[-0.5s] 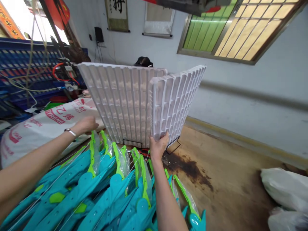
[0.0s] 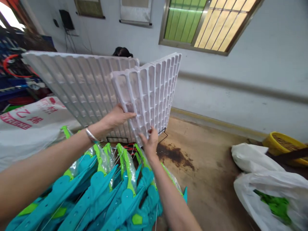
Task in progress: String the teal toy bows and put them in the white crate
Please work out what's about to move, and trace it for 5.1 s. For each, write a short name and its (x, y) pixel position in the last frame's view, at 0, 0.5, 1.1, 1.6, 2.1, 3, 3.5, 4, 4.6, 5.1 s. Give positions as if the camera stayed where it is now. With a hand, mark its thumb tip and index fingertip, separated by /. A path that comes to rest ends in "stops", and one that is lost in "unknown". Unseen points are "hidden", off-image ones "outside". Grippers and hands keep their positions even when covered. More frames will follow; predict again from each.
white ribbed plastic tray: (152, 99) (155, 84) (176, 100) (180, 99) (175, 99) (211, 211) stops
strung teal toy bow: (183, 196) (183, 196) (183, 196) (183, 196) (183, 196) (183, 196) (183, 196) (183, 196) outside outside
right hand: (142, 131)/(152, 125) (172, 119)/(174, 119) (182, 133)/(187, 134) (182, 136)/(185, 135) (177, 139)/(180, 137) outside outside outside outside outside

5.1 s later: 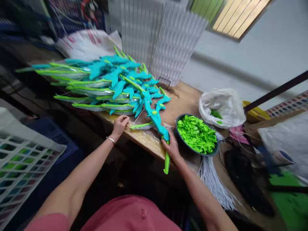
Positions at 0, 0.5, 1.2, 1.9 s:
strung teal toy bow: (158, 107) (158, 107) (160, 104) (147, 76)
unstrung teal toy bow: (153, 114) (161, 118) (168, 119) (165, 118)
left hand: (130, 120)/(129, 121) (119, 165)/(119, 165) (149, 120)/(148, 117) (115, 112)/(122, 112)
right hand: (162, 139)/(167, 130) (162, 140)/(166, 131) (161, 132)/(166, 130) (156, 134)/(162, 127)

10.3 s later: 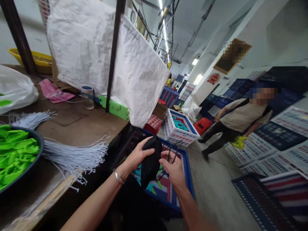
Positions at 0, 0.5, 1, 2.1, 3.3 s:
black cap with cord: (151, 160) (169, 164) (193, 173) (210, 180) (252, 165)
left hand: (156, 150)/(155, 138) (170, 147)/(168, 140) (190, 180)/(189, 179) (195, 169)/(203, 171) (135, 190)/(137, 182)
right hand: (160, 158)/(162, 155) (186, 157)/(184, 160) (214, 171)/(211, 174) (240, 187)/(230, 191) (235, 141)/(218, 144)

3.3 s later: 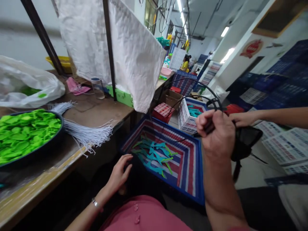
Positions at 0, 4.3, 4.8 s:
black cap with cord: (243, 141) (109, 105) (108, 105)
right hand: (221, 111)/(207, 120) (72, 111)/(77, 108) (81, 118)/(84, 114)

